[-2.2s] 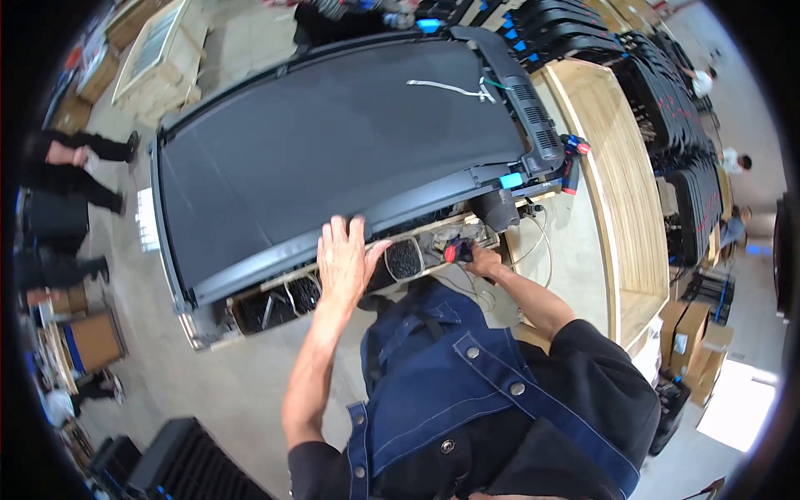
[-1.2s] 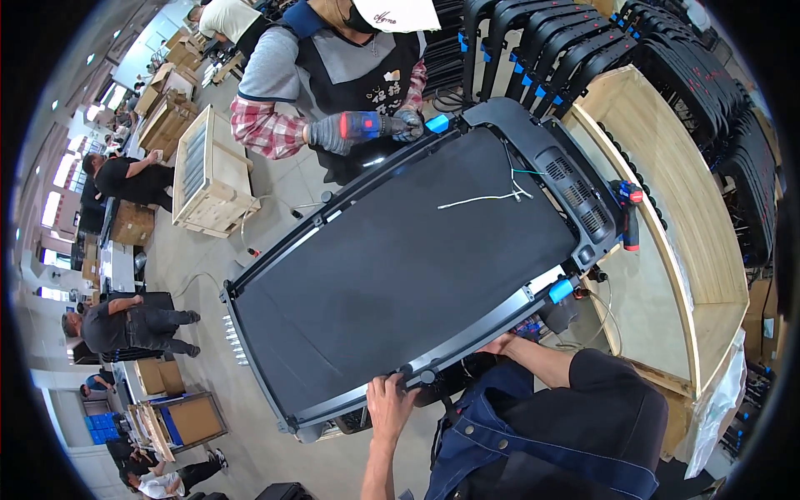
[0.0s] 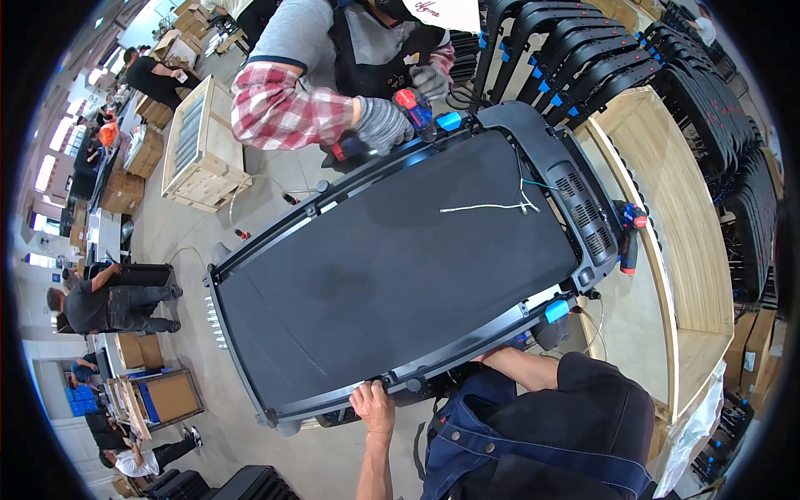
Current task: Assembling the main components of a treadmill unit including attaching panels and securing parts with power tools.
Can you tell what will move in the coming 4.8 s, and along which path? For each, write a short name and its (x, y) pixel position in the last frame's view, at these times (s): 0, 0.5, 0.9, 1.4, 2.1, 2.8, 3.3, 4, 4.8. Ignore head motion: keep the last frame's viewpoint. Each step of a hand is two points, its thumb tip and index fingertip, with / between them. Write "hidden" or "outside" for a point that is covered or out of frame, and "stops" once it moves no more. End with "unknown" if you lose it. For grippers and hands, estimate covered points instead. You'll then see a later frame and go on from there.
assembled black treadmill base: (406, 265) (408, 262) (402, 263) (388, 319) (224, 397) outside outside outside outside
left hand: (380, 393)/(378, 383) (380, 391)/(379, 382) (383, 383)/(382, 380) (381, 471)/(341, 462) outside unknown
right hand: (468, 311)/(449, 310) (470, 310)/(449, 309) (462, 311)/(440, 315) (412, 329)/(392, 342) (329, 391)/(324, 410) (286, 493)/outside outside outside outside

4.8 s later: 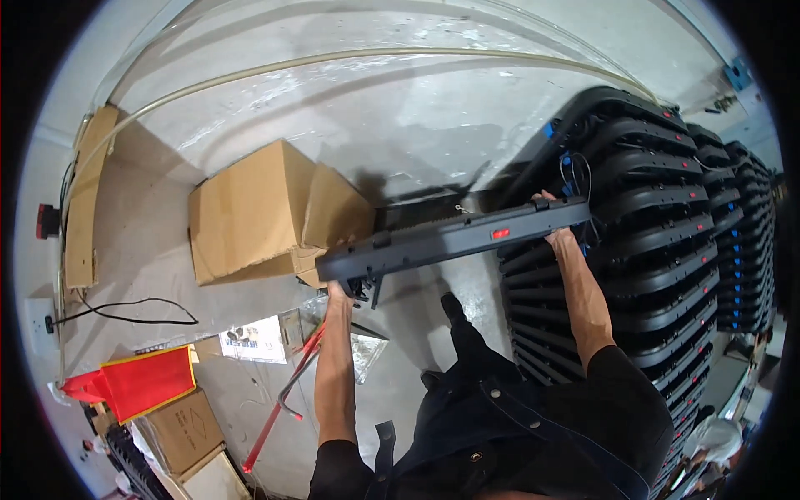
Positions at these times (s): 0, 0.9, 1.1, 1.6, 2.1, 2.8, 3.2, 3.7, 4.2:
assembled black treadmill base: (452, 244) (415, 168) (415, 168) (415, 168) hidden hidden hidden hidden hidden
left hand: (322, 260)/(336, 247) (386, 228)/(381, 221) (431, 322)/(436, 315) (401, 451)/(404, 447) outside outside outside outside outside
right hand: (536, 190)/(528, 193) (513, 172)/(503, 181) (491, 287)/(495, 294) (400, 440)/(404, 433) outside outside outside outside outside

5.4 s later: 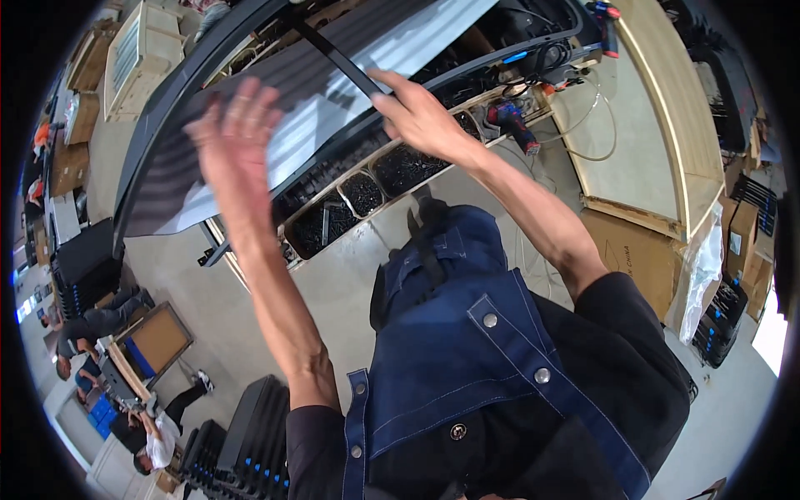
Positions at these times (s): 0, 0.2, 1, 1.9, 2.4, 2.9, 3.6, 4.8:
flat black support strip: (340, 62) (323, 50) (282, 54) (337, 124) hidden hidden hidden hidden
running deck board with belt: (281, 87) (291, 84) (274, 84) (316, 46) (307, 53) (301, 66) (314, 75) (316, 75)
left hand: (201, 118)/(228, 94) (165, 99)/(192, 86) (168, 79)/(186, 68) (269, 127)/(284, 125) (267, 154)/(287, 144) (240, 207)/(249, 207) (246, 238)/(257, 214) (371, 175)/(378, 182)
right hand: (377, 102)/(373, 80) (332, 64)/(335, 47) (304, 86)/(306, 71) (317, 102)/(318, 114) outside/(522, 7) (519, 20)/(528, 40) (535, 55)/(540, 52) (594, 98)/(584, 103)

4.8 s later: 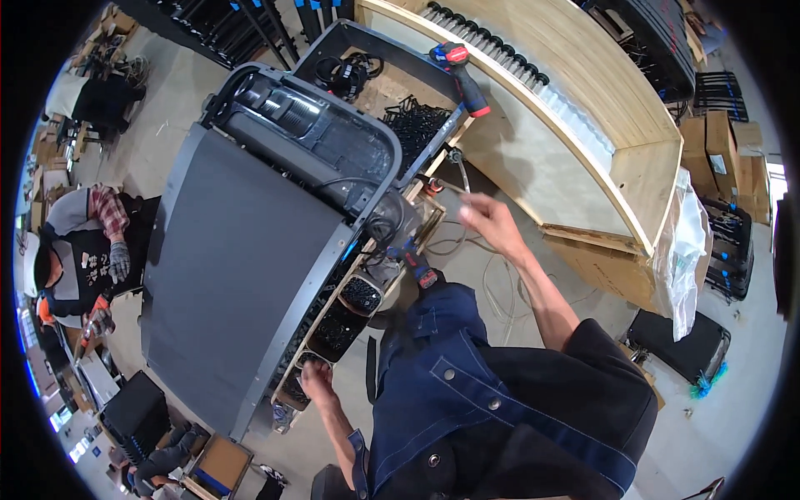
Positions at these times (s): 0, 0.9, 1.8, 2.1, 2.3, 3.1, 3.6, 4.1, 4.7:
black pneumatic screwdriver: (454, 156) (475, 132) (473, 310) (351, 360) (288, 382) (273, 357) (209, 396) (223, 408) (228, 404)
L-shaped metal socket wrench: (297, 391) (297, 391) (297, 391) (297, 391) (297, 391) (297, 391) (297, 391) (297, 391) (300, 374)
small black bolt: hidden hidden hidden (312, 386) (304, 393) (285, 379) (239, 413) hidden hidden
left hand: (306, 362)/(314, 362) (350, 389)/(355, 387) (302, 376)/(301, 374) (311, 387)/(307, 383) (301, 399)/(302, 388) (280, 387)/(281, 375) (262, 383)/(279, 370) (246, 378)/(248, 370) (309, 372)/(302, 373)
right hand: (458, 214)/(456, 214) (472, 139)/(475, 129) (464, 313)/(447, 306) (320, 383)/(306, 338) (263, 395)/(250, 366) (254, 364)/(246, 333) (227, 405)/(208, 399) (245, 416)/(212, 401) (327, 365)/(326, 359)

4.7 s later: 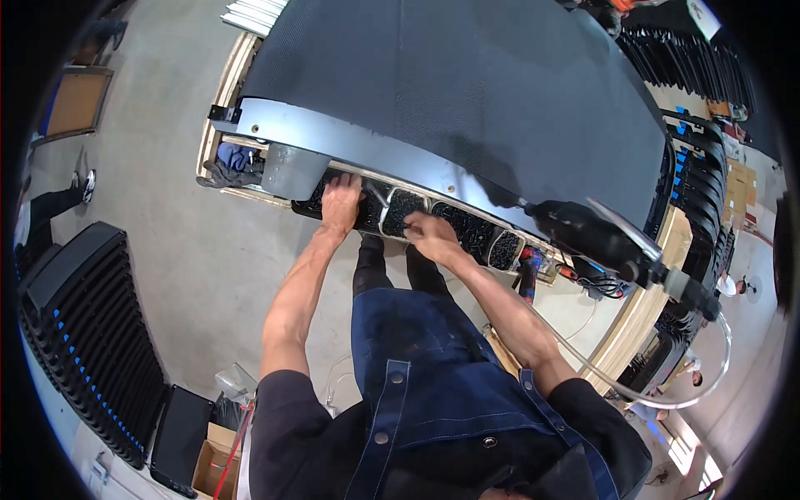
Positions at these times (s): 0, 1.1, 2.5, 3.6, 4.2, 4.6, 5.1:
black pneumatic screwdriver: (606, 244) (606, 244) (628, 240) (619, 247) (614, 232) (660, 295) (585, 379)
L-shaped metal socket wrench: (372, 191) (460, 349) (475, 239) (475, 240) (398, 191) (356, 197) (356, 197)
left hand: (358, 194)/(355, 184) (452, 288)/(450, 276) (500, 178)/(505, 185) (494, 192)/(491, 186) (401, 191)/(400, 185) (448, 209)/(445, 195) (467, 190)/(468, 189)
right hand: (410, 231)/(411, 224) (474, 288)/(473, 277) (575, 250)/(605, 180) (560, 233)/(590, 211) (580, 205)/(613, 184) (666, 276)/(682, 258) (585, 365)/(583, 372)

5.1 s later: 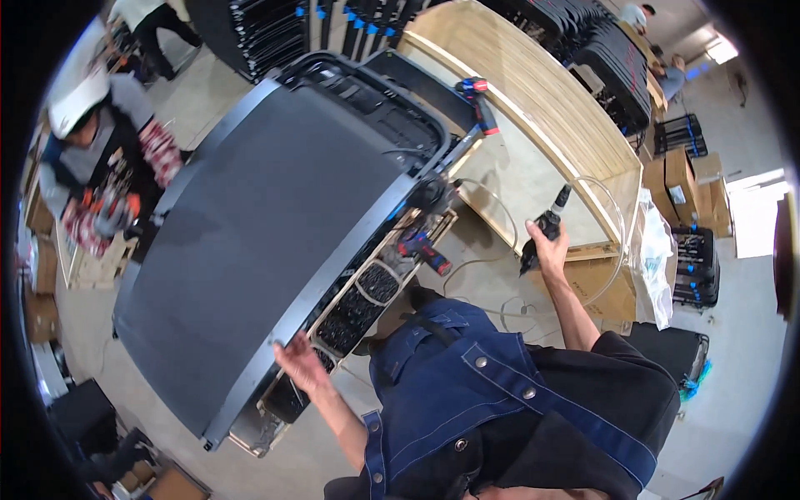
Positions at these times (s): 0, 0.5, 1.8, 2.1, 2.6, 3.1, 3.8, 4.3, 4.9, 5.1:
black pneumatic screwdriver: (544, 232) (472, 163) (469, 164) (469, 164) (469, 164) (469, 164) hidden hidden hidden hidden
orange pneumatic screwdriver: hidden (441, 200) (486, 190) (514, 207) (545, 207) (530, 244) (468, 261) (463, 206) (490, 143) (465, 135)
handful of black screws: hidden hidden hidden (352, 317) (348, 330) (351, 333) (368, 330) (400, 300) (417, 220) (418, 206)
left hand: (274, 348)/(280, 339) (259, 361)/(277, 363) (362, 312)/(342, 304) (356, 319)/(349, 313) (340, 328)/(340, 320) (340, 328)/(341, 321) (356, 331)/(359, 320) (391, 300)/(395, 291) (406, 213)/(414, 210) (394, 194)/(407, 194)
right hand: (529, 223)/(540, 224) (460, 175)/(466, 162) (480, 196)/(478, 188) (526, 198)/(517, 198) (568, 183)/(543, 181) (536, 226)/(529, 201) (461, 263)/(441, 226) (453, 205)/(435, 180) (472, 152)/(463, 126) (432, 161)/(427, 127)

